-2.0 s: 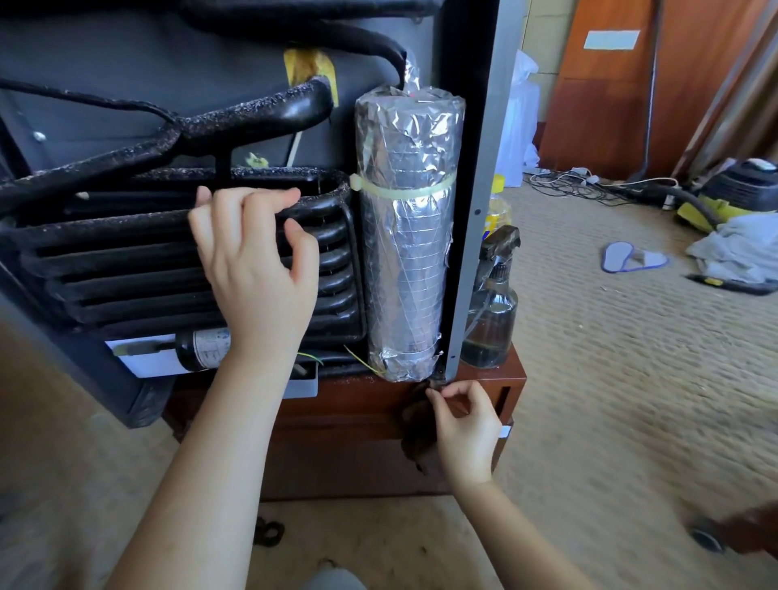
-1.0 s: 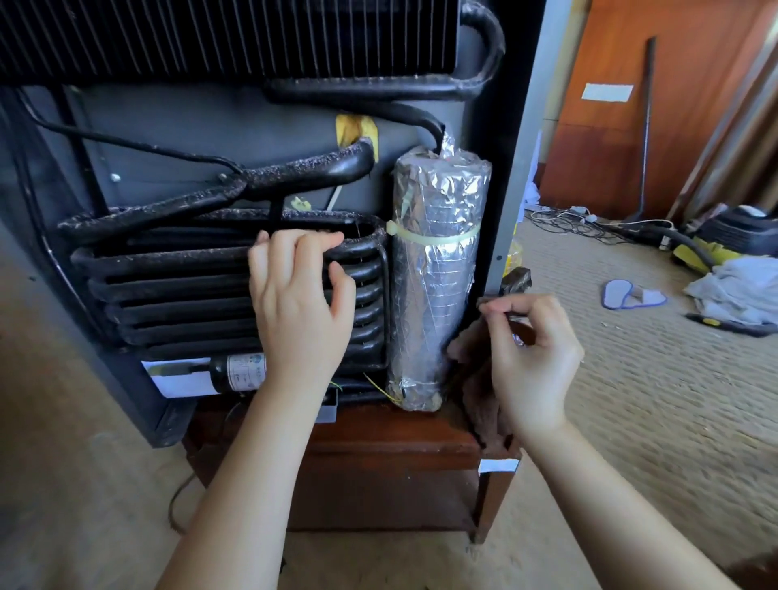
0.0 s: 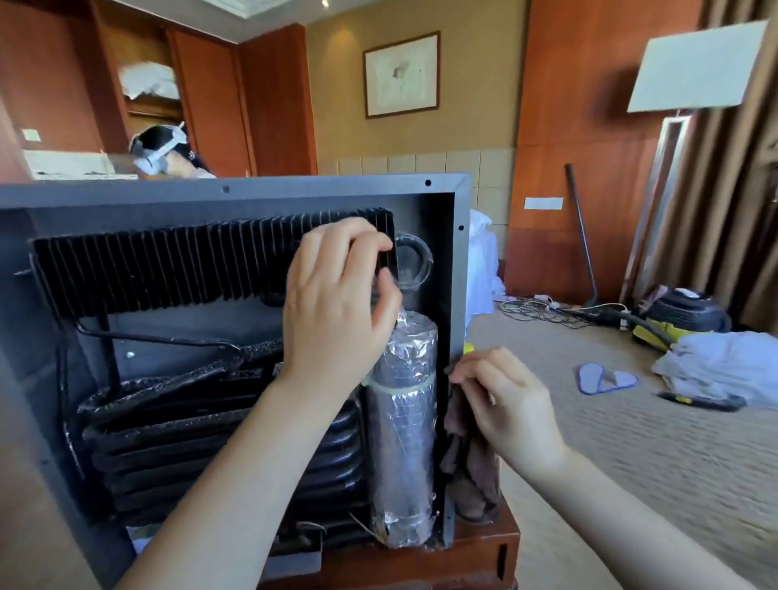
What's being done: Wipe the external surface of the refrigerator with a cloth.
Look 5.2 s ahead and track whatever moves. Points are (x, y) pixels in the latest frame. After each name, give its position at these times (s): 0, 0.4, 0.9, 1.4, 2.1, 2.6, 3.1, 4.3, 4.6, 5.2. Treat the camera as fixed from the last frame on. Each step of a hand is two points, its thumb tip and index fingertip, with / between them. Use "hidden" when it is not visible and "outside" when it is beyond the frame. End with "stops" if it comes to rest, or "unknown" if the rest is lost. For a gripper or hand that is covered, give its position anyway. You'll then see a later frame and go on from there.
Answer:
brown cloth: (469, 450) (472, 294) (468, 370) (451, 300) (167, 337) outside (248, 291) (518, 86) outside (558, 42)
left hand: (372, 267)/(376, 247) (331, 181)/(331, 154) (322, 194)/(317, 176) (169, 189)/(174, 154) outside outside (129, 118)/(115, 173) (307, 140)/(285, 131) outside/(525, 12) outside
right hand: (468, 366)/(460, 376) (486, 151)/(476, 148) (490, 299)/(459, 258) (469, 208)/(437, 179) (114, 186)/(69, 146) outside (277, 133)/(247, 122) (520, 87)/(495, 30) (576, 11)/outside (547, 75)/(499, 52)

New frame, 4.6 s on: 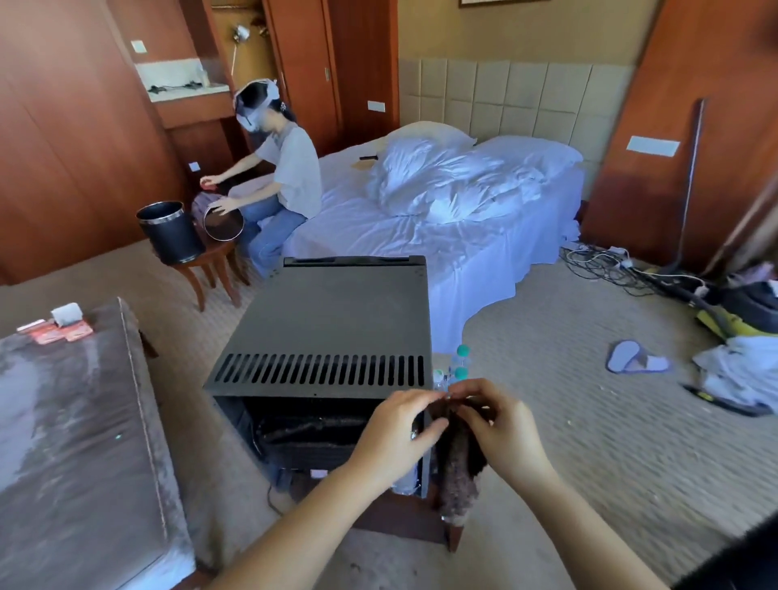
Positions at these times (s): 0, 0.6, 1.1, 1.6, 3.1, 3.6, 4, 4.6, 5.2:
brown cloth: (458, 456) (490, 351) (398, 299) (392, 277) (421, 320) (421, 305) (428, 310) (431, 330) (431, 280)
left hand: (447, 418)/(446, 389) (442, 338)/(448, 331) (368, 326)/(371, 319) (367, 351)/(365, 342) (434, 402)/(409, 390) (425, 356)/(405, 366) (420, 357)/(402, 361) (426, 357)/(425, 374) (433, 355)/(415, 366)
right hand: (462, 409)/(451, 398) (498, 337)/(467, 327) (404, 336)/(392, 323) (380, 294)/(367, 291) (436, 346)/(423, 340) (434, 330)/(424, 326) (432, 332)/(423, 324) (433, 335)/(426, 327) (427, 283)/(426, 275)

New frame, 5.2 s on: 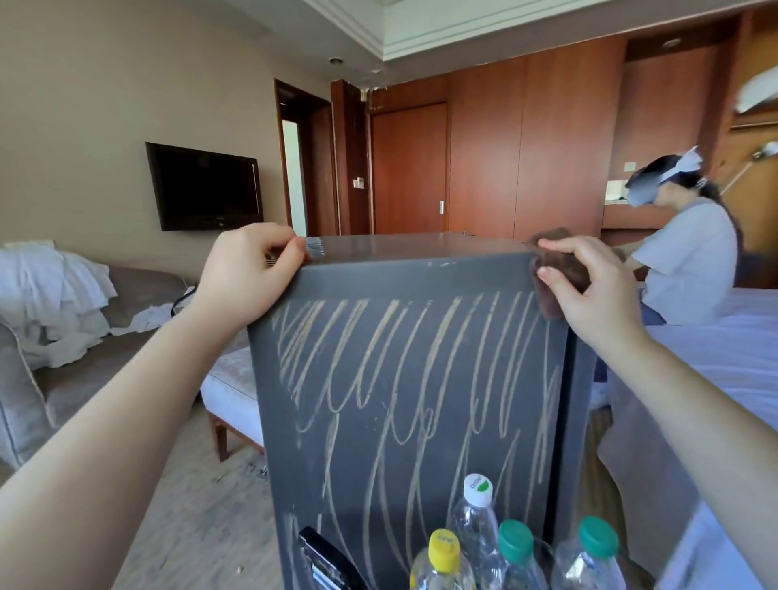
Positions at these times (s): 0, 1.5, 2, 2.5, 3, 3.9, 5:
brown cloth: (557, 270) (378, 282) (369, 332) (286, 373) (310, 362) (434, 319) (592, 298)
left hand: (300, 234)/(303, 261) (248, 234)/(273, 264) (235, 247)/(274, 264) (243, 258)/(277, 272) (249, 262)/(280, 272) (271, 284)/(274, 267) (381, 279)/(371, 257)
right hand: (541, 270)/(540, 249) (333, 313)/(322, 263) (333, 370)/(308, 327) (299, 383)/(259, 355) (268, 410)/(234, 382) (429, 328)/(428, 288) (594, 317)/(609, 272)

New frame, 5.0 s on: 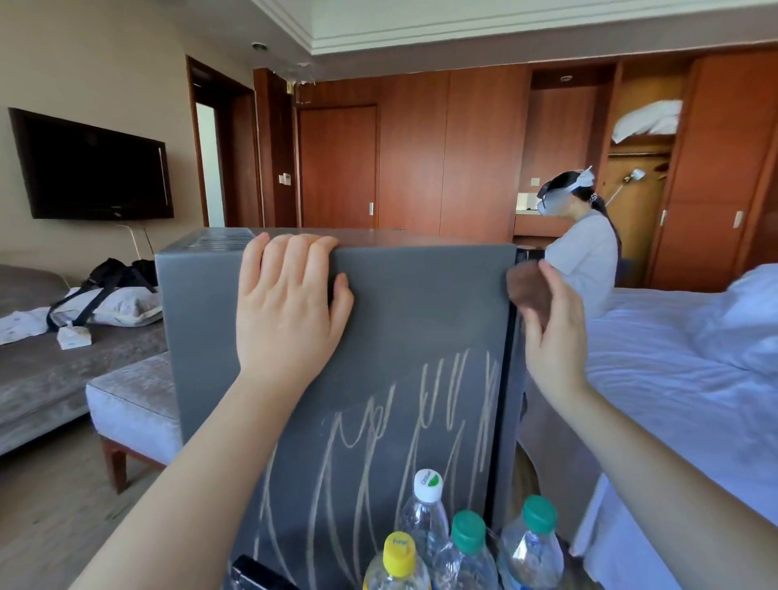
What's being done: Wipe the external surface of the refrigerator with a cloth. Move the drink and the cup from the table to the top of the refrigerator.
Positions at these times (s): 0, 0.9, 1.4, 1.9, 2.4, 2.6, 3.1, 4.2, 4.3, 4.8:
brown cloth: (529, 290) (507, 358) (505, 311) (487, 343) (473, 377) (467, 356) (440, 349) (404, 351) (407, 342) (412, 325)
clear spray bottle with black trigger: (260, 577) (260, 577) (260, 577) (260, 577) (260, 577) outside outside (293, 189) (300, 157) (289, 157)
left hand: (331, 268)/(318, 244) (332, 266)/(319, 244) (333, 277)/(324, 244) (295, 417)/(302, 413) (322, 572)/(315, 539) outside/(315, 556) outside outside outside (287, 1)/(281, 13)
right hand: (530, 308)/(544, 265) (517, 366)/(507, 342) (512, 316)/(502, 289) (493, 346)/(485, 320) (488, 382)/(472, 359) (474, 360)/(466, 334) (454, 356)/(441, 329) (393, 329)/(378, 287) (396, 319)/(376, 280) (404, 300)/(386, 278)

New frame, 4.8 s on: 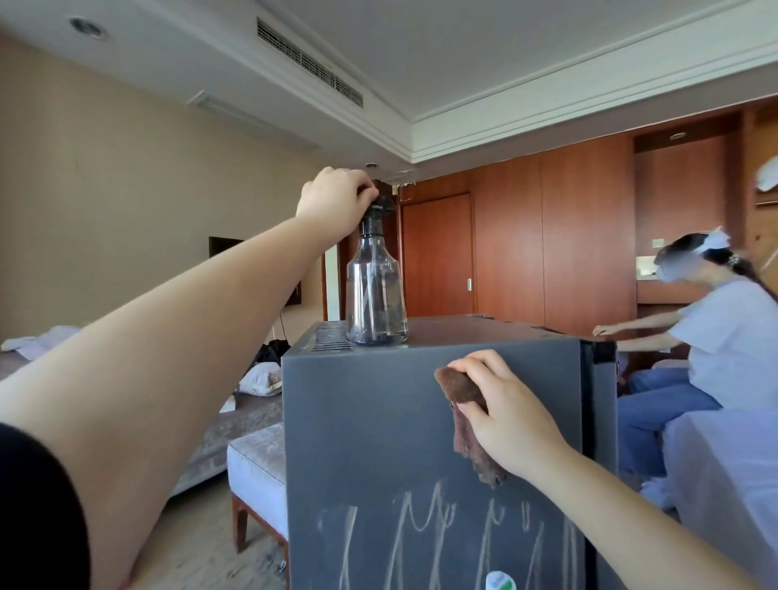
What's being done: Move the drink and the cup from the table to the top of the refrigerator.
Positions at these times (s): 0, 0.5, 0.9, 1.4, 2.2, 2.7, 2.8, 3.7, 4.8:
brown cloth: (468, 416) (463, 427) (484, 520) (519, 549) outside outside outside (363, 562) outside
left hand: (371, 185)/(369, 189) (382, 353)/(387, 325) outside outside outside outside outside outside outside
right hand: (461, 393)/(444, 374) (466, 417)/(444, 398) (481, 514)/(455, 479) (515, 548)/(482, 500) outside outside outside (397, 573)/(372, 549) outside/(379, 580)

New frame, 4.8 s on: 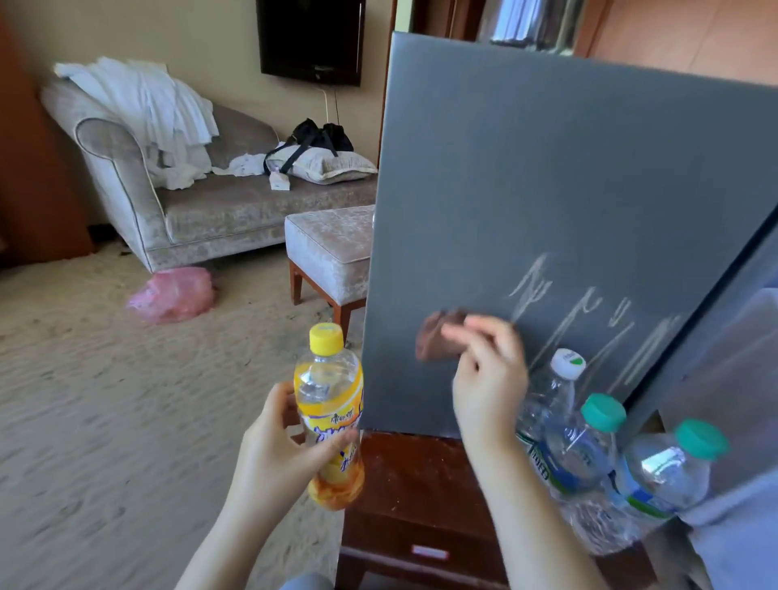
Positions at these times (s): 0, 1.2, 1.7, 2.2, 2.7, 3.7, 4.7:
brown cloth: (444, 336) (657, 53) outside outside (707, 173) (656, 295) (572, 40)
yellow iced tea bottle: (331, 418) (356, 32) outside outside stops
water bottle with white cap and green label: (547, 399) (547, 399) (547, 399) (547, 399) (547, 399) (550, 376) outside
left hand: (363, 441)/(323, 401) (401, 18)/outside outside outside (585, 236)/(603, 239) (584, 317)/(566, 289) outside
right hand: (475, 353)/(450, 328) (710, 59)/(672, 37) outside outside (774, 188)/(724, 155) (707, 311)/(656, 283) (633, 30)/(575, 11)

